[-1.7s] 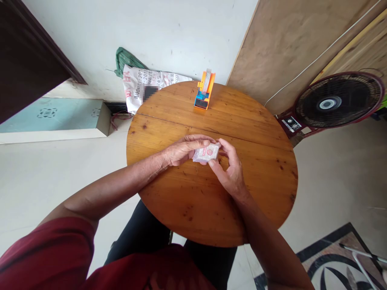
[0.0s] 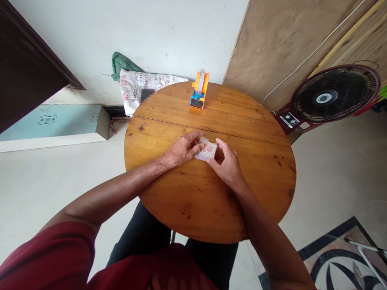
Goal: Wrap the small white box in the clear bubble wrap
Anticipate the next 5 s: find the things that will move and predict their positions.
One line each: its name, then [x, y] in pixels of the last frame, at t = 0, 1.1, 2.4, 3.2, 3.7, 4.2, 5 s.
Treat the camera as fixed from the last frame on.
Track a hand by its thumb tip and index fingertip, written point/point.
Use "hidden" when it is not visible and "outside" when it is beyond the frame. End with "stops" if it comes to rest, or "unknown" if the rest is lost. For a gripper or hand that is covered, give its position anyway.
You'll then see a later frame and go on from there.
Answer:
left hand: [204, 146]/[204, 137] [197, 160]/[205, 126] [203, 158]/[210, 131] [201, 160]/[209, 132] [193, 152]/[204, 128] [189, 142]/[197, 134] [191, 141]/[197, 138]
right hand: [209, 159]/[214, 139] [210, 162]/[215, 137] [214, 160]/[220, 136] [222, 156]/[223, 135] [234, 145]/[228, 140] [228, 148]/[224, 141] [230, 146]/[224, 143]

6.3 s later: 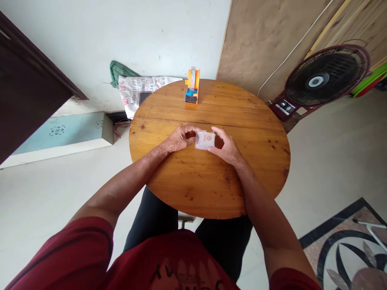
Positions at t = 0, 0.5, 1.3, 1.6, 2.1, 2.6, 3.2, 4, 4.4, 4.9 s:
small white box with red logo: [206, 139] [206, 138] [206, 143] [206, 144] [207, 145] [206, 145] [206, 145] [208, 147] [207, 150] [200, 159]
clear bubble wrap sheet: [205, 140] [205, 139] [205, 143] [205, 145] [205, 146] [205, 146] [205, 146] [208, 145] [210, 146] [209, 149]
left hand: [202, 140]/[202, 135] [201, 138]/[202, 131] [202, 149]/[207, 126] [201, 151]/[208, 128] [201, 152]/[209, 129] [200, 152]/[208, 129] [201, 152]/[208, 129] [203, 156]/[210, 131] [204, 159]/[212, 129] [202, 149]/[212, 128]
right hand: [208, 148]/[211, 128] [208, 147]/[211, 127] [210, 145]/[210, 130] [208, 147]/[208, 132] [212, 139]/[211, 132] [214, 138]/[212, 137] [210, 142]/[209, 143] [220, 134]/[218, 137] [225, 132]/[223, 134] [232, 127]/[230, 129]

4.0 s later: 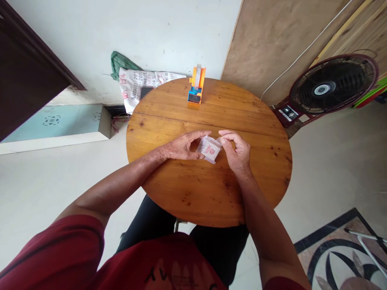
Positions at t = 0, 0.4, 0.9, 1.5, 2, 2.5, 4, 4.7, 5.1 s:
small white box with red logo: [210, 151] [209, 154] [201, 163] [200, 163] [199, 157] [200, 157] [201, 150] [201, 150] [202, 145]
clear bubble wrap sheet: [210, 149] [212, 150] [210, 154] [209, 153] [205, 143] [205, 143] [210, 139] [212, 141] [207, 134]
left hand: [204, 159]/[212, 134] [205, 164]/[215, 132] [204, 154]/[215, 132] [205, 149]/[213, 141] [199, 137]/[207, 127] [203, 138]/[207, 137] [204, 145]/[209, 125] [212, 137]/[205, 129] [194, 117]/[190, 118]
right hand: [224, 138]/[221, 141] [229, 136]/[227, 138] [237, 131]/[234, 134] [238, 129]/[232, 129] [223, 141]/[221, 137] [219, 139]/[217, 135] [221, 126]/[222, 130] [229, 123]/[223, 124] [232, 122]/[229, 125]

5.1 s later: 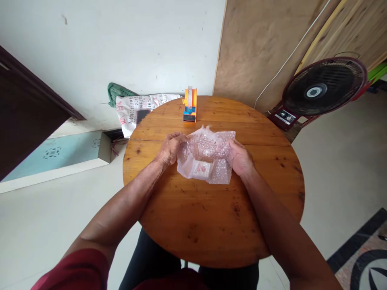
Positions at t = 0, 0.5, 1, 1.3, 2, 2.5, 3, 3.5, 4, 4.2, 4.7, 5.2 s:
small white box with red logo: [202, 169] [200, 165] [203, 163] stops
clear bubble wrap sheet: [206, 155] [208, 150] [208, 148] [207, 148] [208, 149] [203, 155] [202, 160] [201, 156] [200, 157] [201, 157] [202, 157] [200, 161]
left hand: [190, 139]/[186, 141] [193, 137]/[185, 140] [190, 136]/[184, 140] [187, 138]/[184, 136] [194, 142]/[190, 142] [197, 173]/[199, 171] [204, 193]/[214, 186] [204, 147]/[208, 137] [205, 146]/[210, 140] [207, 150]/[211, 143] [207, 174]/[210, 138] [207, 174]/[211, 139]
right hand: [230, 140]/[228, 143] [232, 138]/[231, 143] [224, 146]/[224, 143] [225, 146]/[226, 149] [227, 142]/[228, 142] [227, 142]/[228, 142] [227, 142]/[227, 143] [225, 143]/[226, 141] [226, 145]/[224, 144] [228, 143]/[228, 139] [240, 140]/[238, 140] [206, 170]/[203, 149]

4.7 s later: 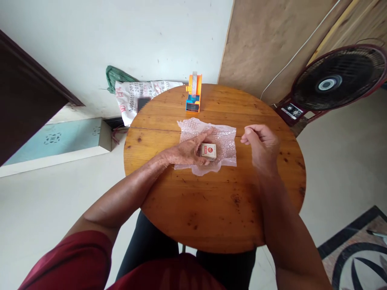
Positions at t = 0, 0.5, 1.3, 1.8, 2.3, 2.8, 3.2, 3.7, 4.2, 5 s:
small white box with red logo: [208, 151] [208, 151] [208, 151] [219, 148] [225, 147] [256, 149] stops
clear bubble wrap sheet: [204, 147] [202, 151] [203, 151] [204, 152] [202, 151] [206, 160] [199, 159] [202, 161] stops
left hand: [209, 165]/[214, 129] [209, 165]/[214, 130] [208, 164]/[213, 130] [209, 164]/[220, 135] [211, 167]/[221, 142] [212, 176]/[220, 149] [209, 174]/[220, 149] [208, 184]/[226, 158] [210, 156]/[209, 137] [207, 164]/[205, 136]
right hand: [245, 131]/[244, 131] [209, 161]/[206, 139] [213, 159]/[205, 142] [223, 155]/[217, 142] [227, 154]/[220, 140] [263, 150]/[257, 137] [221, 156]/[212, 153] [221, 145]/[218, 135] [220, 147]/[219, 137] [221, 149]/[223, 137]

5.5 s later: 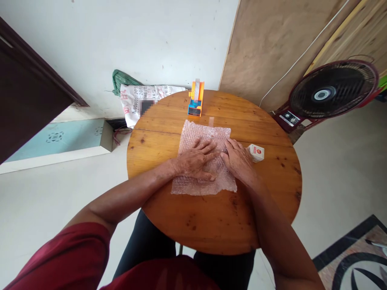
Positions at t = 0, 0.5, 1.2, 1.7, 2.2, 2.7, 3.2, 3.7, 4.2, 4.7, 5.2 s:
clear bubble wrap sheet: [204, 160] [202, 158] [203, 159] [201, 162] [201, 167] [203, 169] [204, 166] [202, 169] [205, 168] [209, 171] [208, 166]
left hand: [214, 180]/[220, 153] [210, 175]/[218, 149] [212, 177]/[217, 150] [211, 183]/[222, 158] [215, 184]/[222, 157] [214, 167]/[215, 146] [213, 167]/[212, 145] [213, 167]/[213, 145] [214, 170]/[214, 145] [215, 174]/[216, 146] [211, 157]/[206, 138]
right hand: [223, 153]/[224, 142] [216, 171]/[216, 150] [219, 168]/[218, 151] [212, 157]/[213, 141] [218, 177]/[216, 144] [217, 179]/[217, 145] [217, 173]/[211, 152] [213, 179]/[213, 151] [216, 172]/[214, 150] [215, 152]/[216, 140] [216, 150]/[220, 137]

